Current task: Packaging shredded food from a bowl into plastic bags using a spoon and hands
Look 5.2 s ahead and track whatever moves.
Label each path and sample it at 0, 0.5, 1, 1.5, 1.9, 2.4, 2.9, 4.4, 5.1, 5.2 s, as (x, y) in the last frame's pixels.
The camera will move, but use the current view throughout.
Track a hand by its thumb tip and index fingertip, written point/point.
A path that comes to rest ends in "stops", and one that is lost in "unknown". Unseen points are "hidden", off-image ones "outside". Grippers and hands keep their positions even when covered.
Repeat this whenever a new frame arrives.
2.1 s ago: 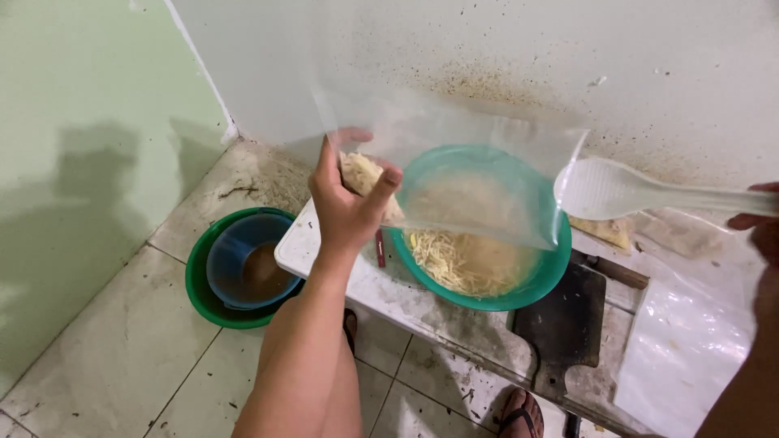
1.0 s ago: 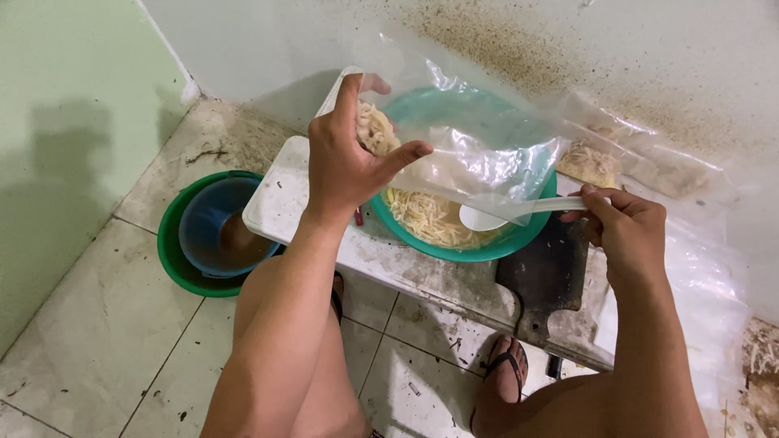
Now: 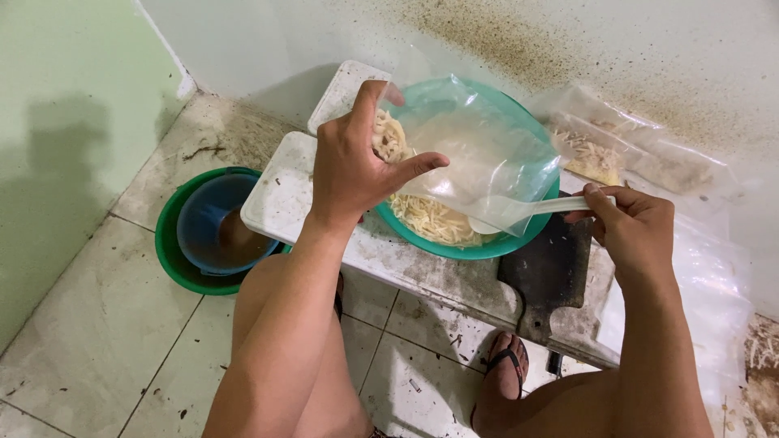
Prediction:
clear plastic bag with shredded food: (456, 146) (458, 148) (457, 148) (442, 135) (441, 133) (375, 77) (279, 58) (305, 62) (314, 68) (348, 77)
white plastic spoon: (529, 211) (533, 210) (544, 206) (553, 199) (568, 189) (545, 197) (505, 175) (465, 203) (533, 156) (540, 157)
left hand: (447, 166)/(396, 113) (451, 171)/(402, 114) (452, 171)/(403, 114) (429, 151)/(374, 99) (425, 146)/(372, 100) (287, 81)/(315, 77) (286, 113)/(345, 109) (287, 116)/(341, 110) (298, 124)/(346, 123) (305, 125)/(352, 124)
right hand: (586, 187)/(573, 198) (588, 188)/(575, 198) (601, 184)/(587, 194) (611, 180)/(596, 189) (622, 174)/(612, 184) (566, 195)/(574, 197) (539, 176)/(531, 178) (472, 203)/(482, 201) (540, 165)/(552, 169) (552, 167)/(561, 177)

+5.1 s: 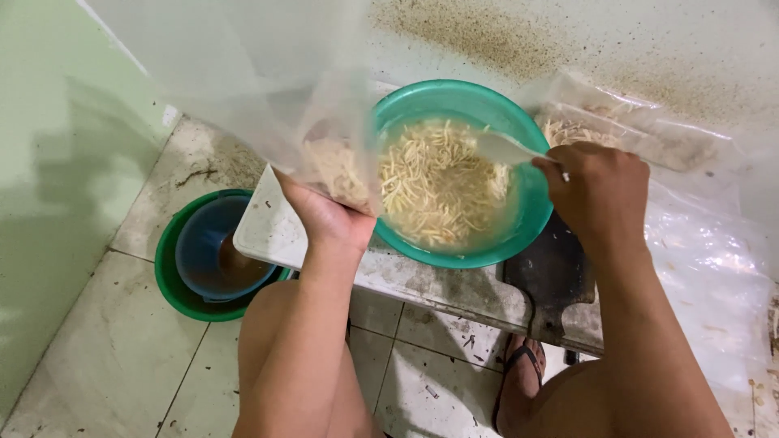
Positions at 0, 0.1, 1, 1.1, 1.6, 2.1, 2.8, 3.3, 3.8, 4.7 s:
clear plastic bag with shredded food: (286, 91) (324, 96) (324, 96) (330, 95) (340, 95) (331, 99) (328, 91) (320, 73) (389, 113) (391, 115)
white plastic spoon: (526, 153) (534, 154) (505, 198) (495, 203) (490, 210) (511, 193) (493, 214) (500, 210) (513, 218) (501, 208)
left hand: (277, 151)/(327, 142) (284, 151)/(334, 143) (279, 147)/(331, 135) (278, 147)/(331, 135) (275, 146)/(326, 131) (273, 140)/(325, 125) (283, 125)/(336, 112) (270, 114)/(332, 93) (303, 136)/(351, 117) (312, 141)/(355, 135)
right hand: (534, 162)/(547, 165) (548, 162)/(558, 173) (519, 194)/(520, 195) (507, 199)/(509, 199) (506, 205)/(505, 212) (539, 187)/(535, 188) (500, 207)/(501, 206) (527, 200)/(523, 200) (534, 216)/(531, 202) (564, 170)/(545, 180)

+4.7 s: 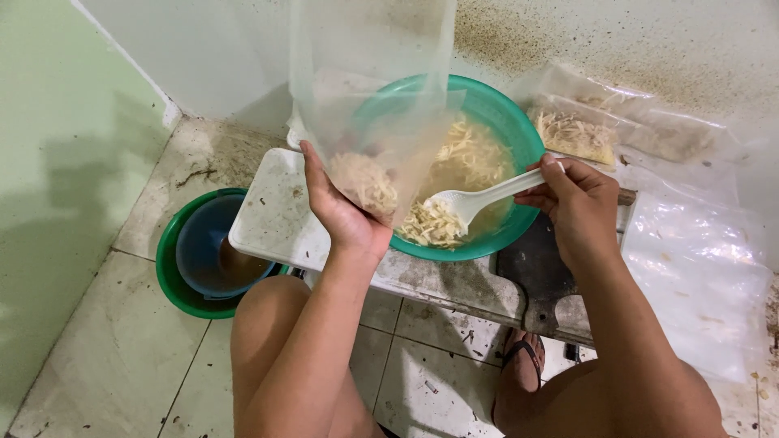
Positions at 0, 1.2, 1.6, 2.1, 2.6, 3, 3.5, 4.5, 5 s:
clear plastic bag with shredded food: (371, 103) (351, 102) (311, 95) (275, 93) (295, 87) (286, 99) (287, 107) stops
white plastic spoon: (489, 197) (512, 182) (515, 176) (543, 172) (534, 188) (533, 193) (537, 190) (514, 194) (516, 196)
left hand: (292, 130)/(338, 125) (297, 148)/(329, 120) (288, 150)/(324, 118) (310, 159)/(362, 125) (304, 165)/(343, 141) (304, 171)/(342, 149) (296, 158)/(331, 129) (303, 161)/(340, 141) (297, 153)/(326, 114)
right hand: (551, 158)/(533, 168) (581, 147)/(566, 163) (592, 142)/(578, 154) (625, 134)/(605, 150) (615, 145)/(598, 158) (600, 149)/(590, 164) (607, 153)/(599, 168) (577, 157)/(566, 170) (578, 160)/(568, 168)

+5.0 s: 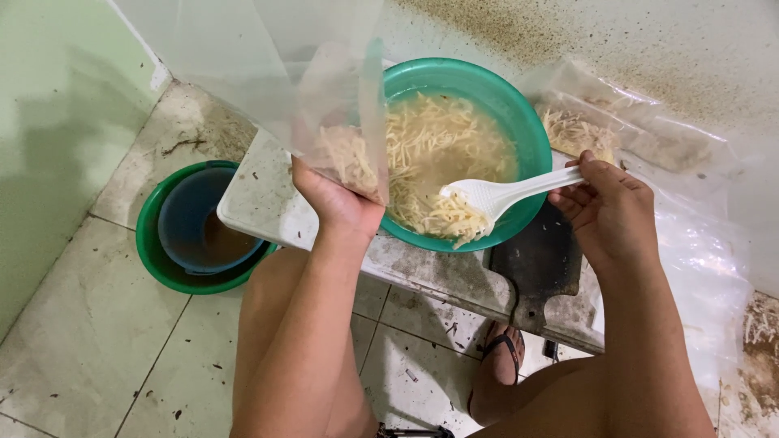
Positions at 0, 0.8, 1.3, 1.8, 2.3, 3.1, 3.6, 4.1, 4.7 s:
clear plastic bag with shredded food: (292, 79) (302, 83) (301, 83) (301, 84) (299, 83) (367, 81) (453, 103) (482, 152) (550, 169)
white plastic spoon: (516, 191) (511, 194) (516, 180) (518, 187) (505, 192) (540, 174) (702, 87) (771, 98) (644, 150)
left hand: (297, 124)/(330, 86) (301, 123)/(336, 88) (301, 125)/(331, 90) (300, 122)/(330, 85) (303, 126)/(325, 87) (305, 115)/(342, 89) (343, 102)/(322, 100) (376, 135)/(363, 120) (402, 176)/(444, 140)
right hand: (582, 159)/(571, 167) (576, 161)/(565, 168) (586, 160)/(581, 166) (588, 161)/(580, 165) (567, 162)/(556, 170) (612, 147)/(600, 160) outside outside outside/(768, 105)

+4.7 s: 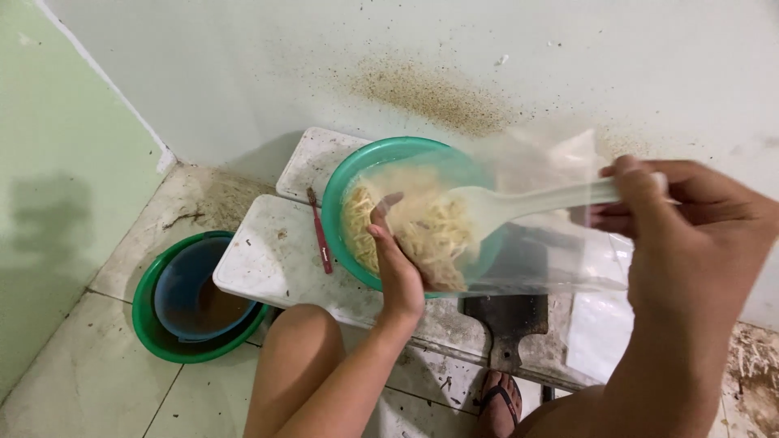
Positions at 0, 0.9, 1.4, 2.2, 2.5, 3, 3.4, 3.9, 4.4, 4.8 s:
clear plastic bag with shredded food: (487, 219) (488, 226) (486, 226) (494, 230) (493, 237) (503, 246) (504, 244) (480, 238) (396, 158) (340, 150)
white plastic spoon: (542, 201) (496, 230) (534, 233) (506, 245) (526, 239) (476, 241) (475, 239) (509, 241) (505, 207) (504, 186)
left hand: (368, 232)/(404, 201) (397, 227)/(395, 214) (391, 222)/(416, 217) (393, 225)/(416, 215) (390, 226)/(400, 213) (396, 222)/(432, 218) (394, 221)/(435, 222) (372, 216)/(413, 209) (302, 205)/(326, 194) (288, 196)/(311, 184)
right hand: (619, 161)/(610, 165) (541, 231)/(558, 212) (589, 232)/(603, 223) (556, 240)/(567, 230) (569, 245)/(583, 232) (518, 265)/(526, 241) (518, 263)/(529, 241) (582, 267)/(576, 253) unknown

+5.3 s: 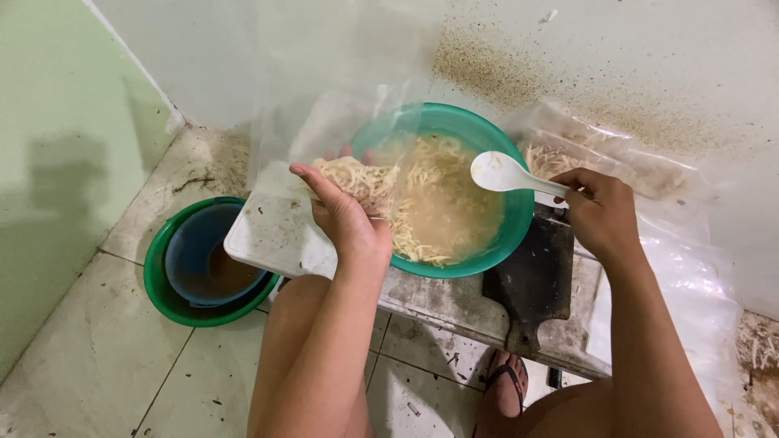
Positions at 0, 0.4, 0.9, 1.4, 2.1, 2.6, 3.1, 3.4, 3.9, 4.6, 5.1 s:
clear plastic bag with shredded food: (347, 116) (386, 121) (432, 115) (424, 140) (430, 154) (435, 159) (433, 155) (425, 140) (435, 145) (374, 118) (370, 109)
white plastic spoon: (529, 181) (538, 174) (520, 167) (524, 168) (538, 183) (537, 184) (533, 185) (530, 187) (502, 206) stops
left hand: (294, 167)/(328, 152) (324, 159)/(340, 147) (386, 148)/(363, 138) (393, 148)/(363, 138) (407, 162)/(375, 148) (414, 166)/(371, 161) (412, 163)/(374, 152) (401, 151)/(363, 151) (409, 156)/(378, 142) (316, 120)/(328, 129) (299, 122)/(327, 131)
right hand: (573, 197)/(551, 189) (556, 180)/(556, 176) (538, 178)/(543, 179) (546, 182)/(548, 179) (564, 189)/(561, 182) (562, 191)/(562, 182) (559, 193)/(557, 185) (554, 193)/(551, 185) (529, 201)/(526, 208) (525, 211)/(527, 211) (534, 208)/(535, 209)

